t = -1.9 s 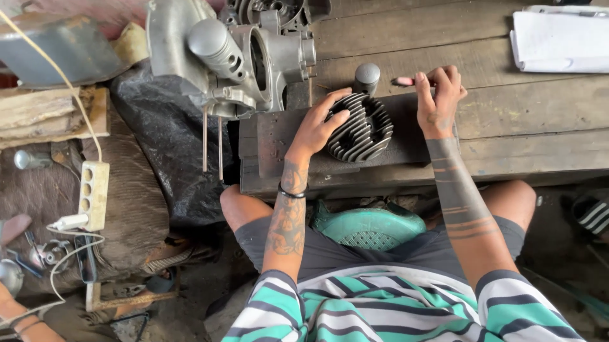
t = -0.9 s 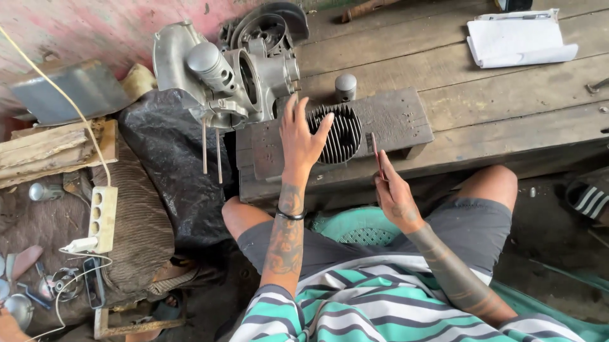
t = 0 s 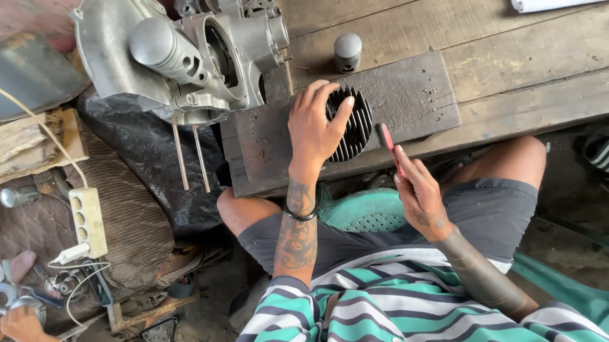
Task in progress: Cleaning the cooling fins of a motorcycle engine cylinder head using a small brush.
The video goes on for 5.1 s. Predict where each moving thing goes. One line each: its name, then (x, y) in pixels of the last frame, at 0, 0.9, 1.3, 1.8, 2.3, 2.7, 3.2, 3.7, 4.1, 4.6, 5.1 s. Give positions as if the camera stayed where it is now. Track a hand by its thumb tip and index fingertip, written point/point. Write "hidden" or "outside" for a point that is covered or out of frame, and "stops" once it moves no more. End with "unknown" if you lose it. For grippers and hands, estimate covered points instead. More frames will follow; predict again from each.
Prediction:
small red-handled brush: (392, 150) (387, 149) (387, 148) (382, 151) (377, 136) (373, 125) (379, 144) (374, 131) (372, 125) (375, 131) (384, 160)
right hand: (400, 175)/(400, 148) (396, 175)/(394, 149) (395, 175)/(393, 149) (390, 178)/(387, 152) (384, 162)/(381, 136) (380, 151)/(375, 125) (386, 171)/(381, 144) (383, 160)/(378, 131) (382, 154)/(376, 126) (385, 159)/(381, 128) (393, 185)/(389, 161)

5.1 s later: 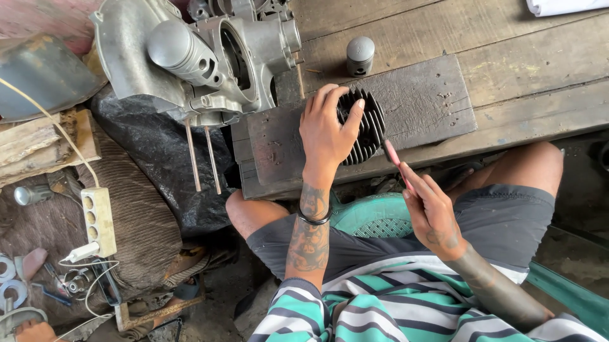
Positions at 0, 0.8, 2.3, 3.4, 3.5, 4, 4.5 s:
left hand: (360, 102)/(347, 90) (356, 102)/(350, 101) (350, 101)/(345, 115) (357, 102)/(348, 115) stops

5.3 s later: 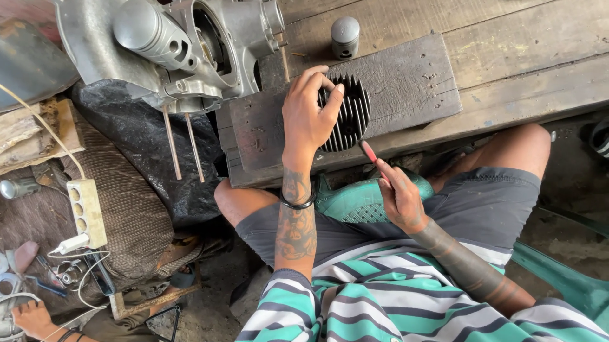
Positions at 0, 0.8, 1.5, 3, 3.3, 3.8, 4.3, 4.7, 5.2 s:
right hand: (383, 178)/(378, 158) (379, 176)/(376, 155) (379, 177)/(376, 156) (376, 178)/(374, 157) (377, 176)/(376, 155) (376, 181)/(375, 160) (371, 177)/(371, 152) (370, 178)/(370, 156) (376, 181)/(376, 159)

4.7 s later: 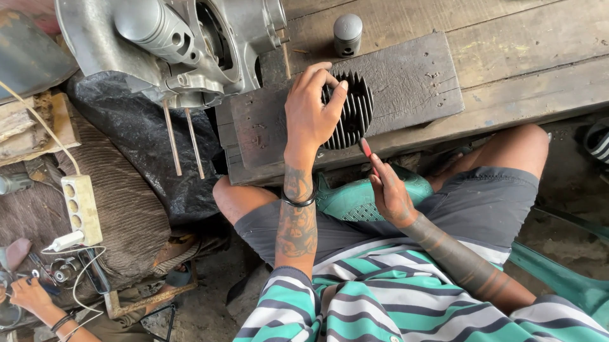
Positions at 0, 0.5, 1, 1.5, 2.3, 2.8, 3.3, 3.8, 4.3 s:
right hand: (371, 177)/(371, 154) (377, 180)/(377, 158) (376, 180)/(377, 158) (376, 177)/(375, 155) (379, 182)/(378, 161) (376, 181)/(377, 159) (379, 184)/(378, 162) (383, 185)/(382, 163) (375, 182)/(374, 159)

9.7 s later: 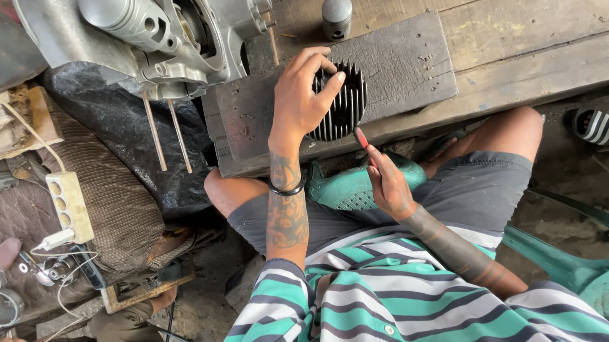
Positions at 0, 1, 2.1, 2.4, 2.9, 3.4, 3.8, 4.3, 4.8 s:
small red-handled brush: (366, 148) (366, 153) (366, 150) (366, 146) (367, 148) (361, 152) (360, 166) (371, 151) (385, 137)
right hand: (372, 170)/(369, 147) (372, 175)/(370, 154) (372, 174)/(371, 152) (371, 169)/(370, 146) (372, 171)/(371, 149) (370, 173)/(363, 150) (368, 179)/(363, 161) (375, 169)/(372, 150) (387, 157)/(381, 137)

